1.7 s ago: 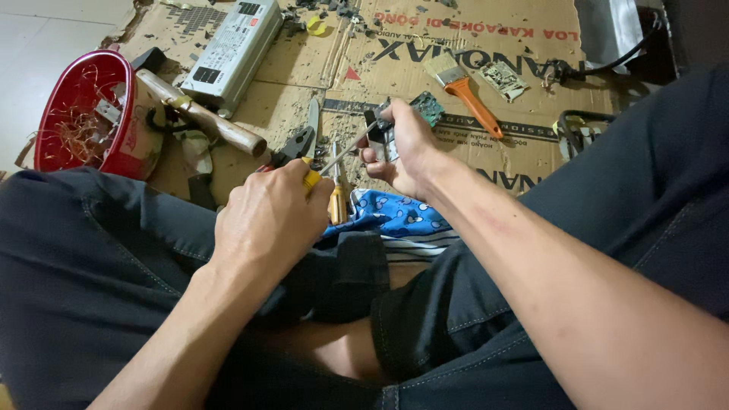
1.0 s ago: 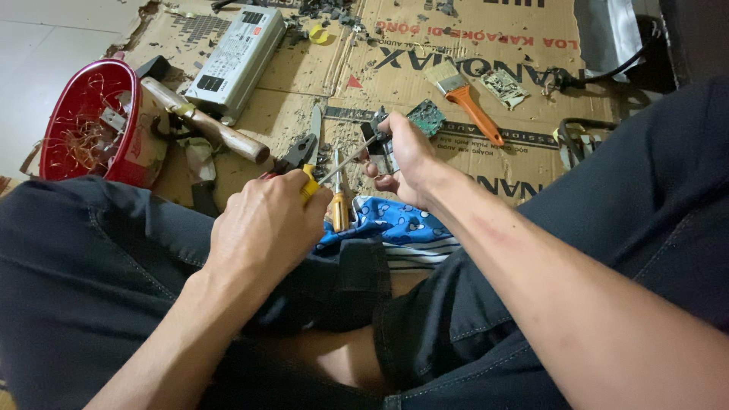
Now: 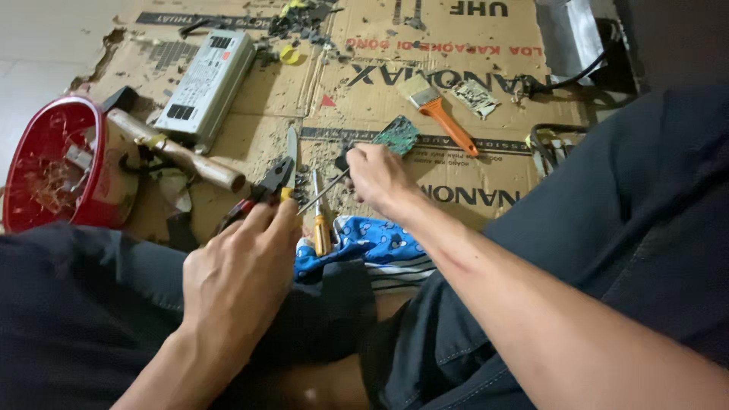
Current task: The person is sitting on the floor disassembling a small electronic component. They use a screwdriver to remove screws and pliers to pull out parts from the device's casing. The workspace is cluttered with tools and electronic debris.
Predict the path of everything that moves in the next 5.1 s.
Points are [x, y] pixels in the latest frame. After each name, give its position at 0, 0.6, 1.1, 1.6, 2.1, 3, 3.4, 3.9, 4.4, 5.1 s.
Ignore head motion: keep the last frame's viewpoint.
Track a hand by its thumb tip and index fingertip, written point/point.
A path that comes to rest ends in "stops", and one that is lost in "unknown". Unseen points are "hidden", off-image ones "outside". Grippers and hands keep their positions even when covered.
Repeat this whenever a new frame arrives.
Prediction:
small black and silver electronic assembly: [345, 162] [354, 156] [347, 150] [374, 161] [370, 165] [362, 158] [358, 157] [361, 151] stops
yellow and red handled screwdriver: [295, 216] [302, 218] [306, 212] [308, 208] [304, 214] [308, 212] [311, 210] stops
left hand: [290, 226]/[284, 235] [306, 232]/[289, 221] [332, 227]/[304, 240] [321, 215]/[310, 204] [313, 220]/[308, 213] [317, 230]/[296, 214] [332, 219]/[309, 220] [321, 207]/[315, 215] [317, 200]/[311, 236] [324, 222]/[297, 214]
right hand: [354, 159]/[349, 176] [361, 150]/[366, 173] [356, 147]/[355, 169] [365, 143]/[362, 158] [365, 149]/[367, 158] [366, 153]/[361, 174] [368, 146]/[371, 167] [371, 148]/[367, 171] [367, 144]/[360, 166] [368, 144]/[363, 164]

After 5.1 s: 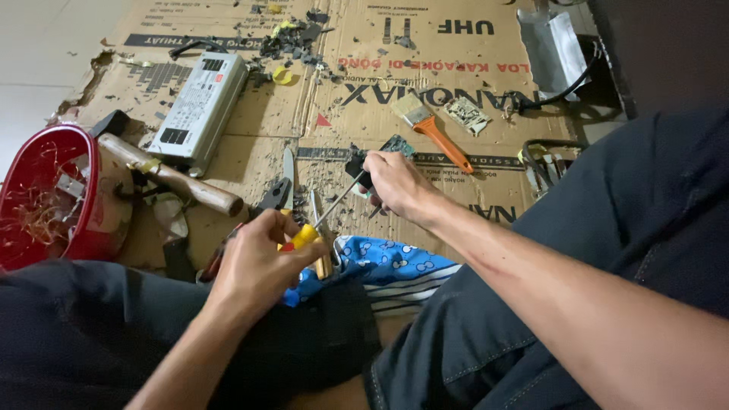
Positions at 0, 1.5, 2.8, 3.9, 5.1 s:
left hand: [327, 247]/[299, 240] [325, 240]/[309, 240] [323, 234]/[321, 259] [314, 232]/[319, 255] [327, 238]/[308, 241]
right hand: [367, 167]/[362, 185] [366, 162]/[359, 170] [365, 173]/[358, 178] [368, 173]/[361, 182] [365, 167]/[363, 173]

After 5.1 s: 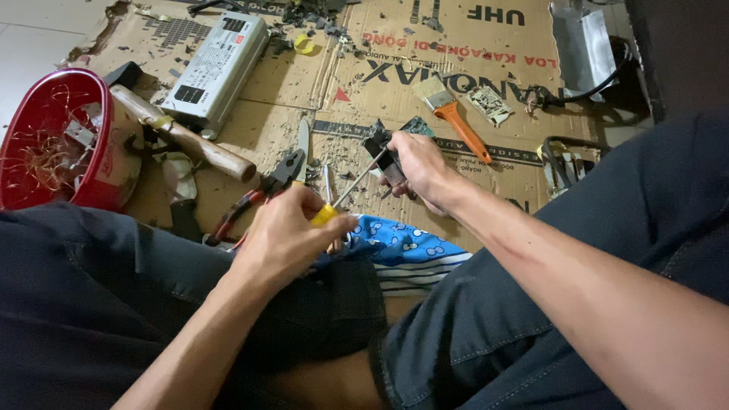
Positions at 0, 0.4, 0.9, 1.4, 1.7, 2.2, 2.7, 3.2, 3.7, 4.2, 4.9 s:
small black and silver electronic assembly: [384, 156] [383, 157] [382, 155] [383, 156] [380, 159] [365, 172] [339, 199] [333, 202] [334, 200] [331, 185] [360, 181]
yellow and red handled screwdriver: [330, 211] [336, 210] [334, 209] [335, 211] [332, 214] [299, 189] [313, 193] [324, 182] stops
left hand: [345, 211]/[323, 212] [340, 205]/[343, 242] [339, 192]/[334, 215] [335, 202]/[338, 243] [345, 209]/[339, 226] [317, 191]/[293, 209] [336, 193]/[325, 189] [321, 191]/[318, 193] [326, 192]/[318, 193] [340, 182]/[335, 188] [305, 186]/[309, 187]
right hand: [386, 144]/[381, 152] [387, 145]/[382, 154] [387, 151]/[382, 153] [389, 149]/[385, 151] [384, 152]/[383, 149] [376, 165]/[365, 170] [330, 178]/[323, 172] [327, 189]/[315, 191] [336, 184]/[326, 189] [314, 198]/[318, 184] [362, 185]/[358, 175]

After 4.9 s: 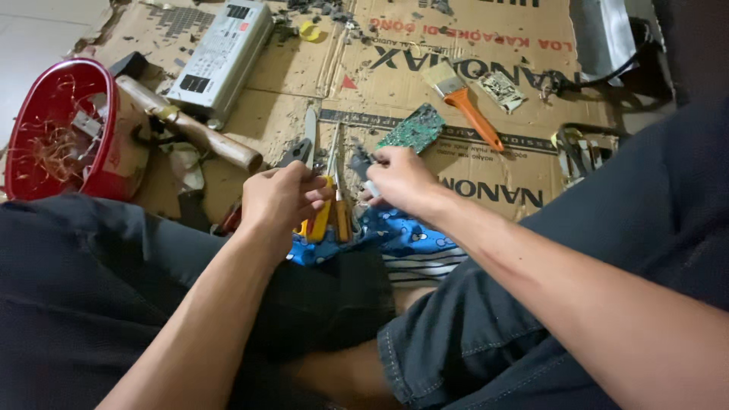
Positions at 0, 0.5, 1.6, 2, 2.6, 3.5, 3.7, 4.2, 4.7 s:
small black and silver electronic assembly: [366, 170] [392, 141] [374, 164] [369, 162] [370, 155] [372, 145] [374, 144] [380, 143] [385, 140]
yellow handled knife: [309, 163] [309, 163] [309, 163] [309, 163] [309, 163] [304, 166] [282, 151] [336, 159] [340, 173]
tiny black and silver transistor: [313, 174] hidden hidden [273, 153] [330, 179] hidden hidden [352, 161] [348, 161]
left hand: [310, 176]/[313, 176] [362, 192]/[357, 192] [176, 147]/[179, 131] [262, 148]/[270, 143] [330, 177]/[340, 171] [309, 195]/[289, 175] [300, 177]/[285, 168] [333, 161]/[347, 204] [343, 166]/[338, 152]
right hand: [368, 173]/[363, 164] [405, 147]/[407, 149] [384, 163]/[378, 163] [379, 166]/[377, 161] [329, 186]/[330, 183] [366, 169]/[361, 173] [361, 151]/[354, 157] [349, 169]/[345, 164] [355, 165]/[346, 175]

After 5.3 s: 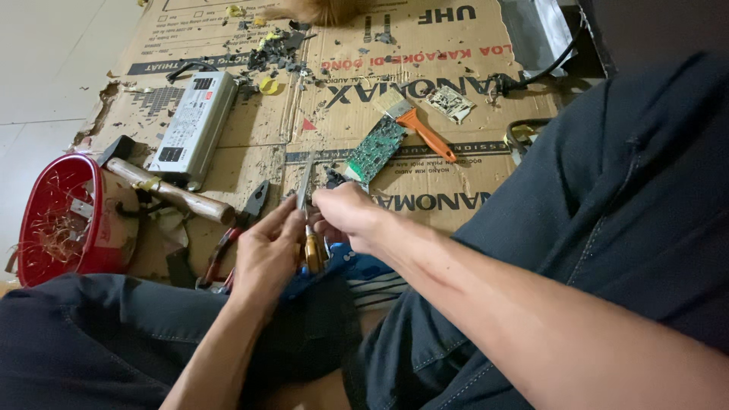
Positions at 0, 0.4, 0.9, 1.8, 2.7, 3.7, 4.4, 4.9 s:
small black and silver electronic assembly: [333, 181] [334, 177] [335, 179] [338, 182] hidden hidden [340, 184] [342, 192]
yellow handled knife: [300, 212] [299, 216] [285, 223] [270, 217] [291, 226] [297, 218] [147, 248] [213, 207]
left hand: [300, 211]/[294, 193] [300, 207]/[302, 194] [292, 204]/[297, 195] [302, 217]/[299, 218] [291, 206]/[301, 207] [299, 203]/[302, 197] [176, 231]/[160, 225] [226, 212]/[213, 205]
right hand: [315, 203]/[311, 213] [306, 202]/[302, 216] [305, 193]/[302, 206] [304, 215]/[310, 219] [310, 198]/[302, 190] [307, 211]/[306, 203] [368, 193]/[358, 181] [352, 213]/[363, 213]

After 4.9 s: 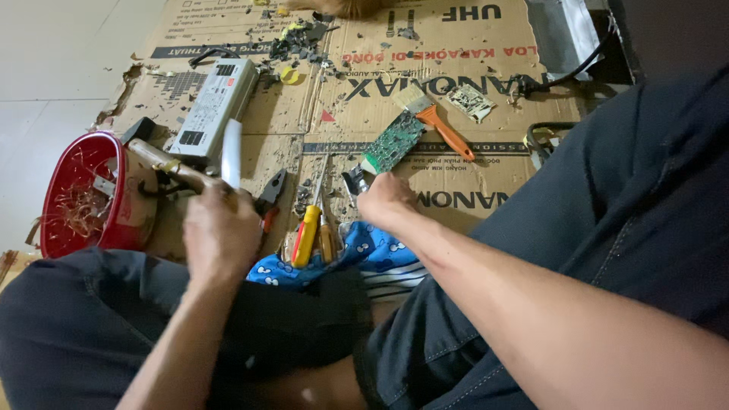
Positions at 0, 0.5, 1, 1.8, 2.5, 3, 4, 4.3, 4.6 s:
small black and silver electronic assembly: [355, 184] [352, 189] [347, 198] [347, 199] [348, 198] [347, 199] [347, 211] [344, 214] [342, 213]
yellow handled knife: [230, 191] [290, 205] stops
small amber handled screwdriver: [325, 228] [325, 228] [326, 226] [339, 219] [345, 216] [344, 216] [327, 228] [328, 229] [311, 222]
left hand: [243, 196]/[231, 189] [319, 234]/[305, 215] [333, 246]/[319, 242] [334, 227]/[343, 233] [340, 214]/[344, 224] [343, 228]/[340, 225] [322, 234]/[328, 227] [318, 235]/[328, 233] [301, 221]/[308, 219]
right hand: [365, 206]/[376, 207] [363, 210]/[364, 225] [355, 221]/[368, 224] [364, 212]/[367, 220] [365, 208]/[366, 214] [363, 212]/[362, 219] [364, 227]/[371, 221] [342, 235]/[360, 224] [356, 229]/[357, 227]

